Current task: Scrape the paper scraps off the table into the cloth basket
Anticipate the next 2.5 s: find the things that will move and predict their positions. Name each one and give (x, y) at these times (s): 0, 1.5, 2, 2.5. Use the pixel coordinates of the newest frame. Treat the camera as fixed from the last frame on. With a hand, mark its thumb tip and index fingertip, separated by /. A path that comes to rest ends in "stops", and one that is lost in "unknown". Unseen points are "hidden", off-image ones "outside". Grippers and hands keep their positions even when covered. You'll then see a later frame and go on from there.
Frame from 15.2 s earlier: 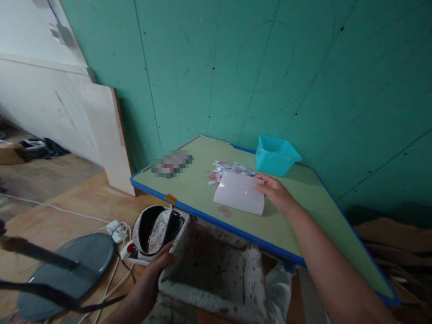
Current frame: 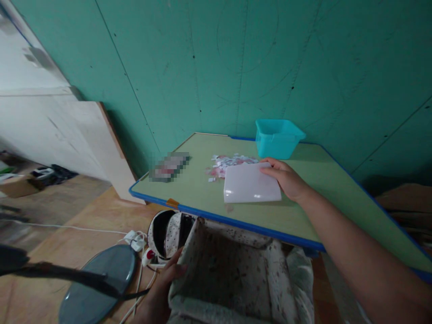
left hand: (184, 265)/(185, 246) (184, 266)/(183, 249) (183, 263)/(184, 246) (182, 268)/(182, 254)

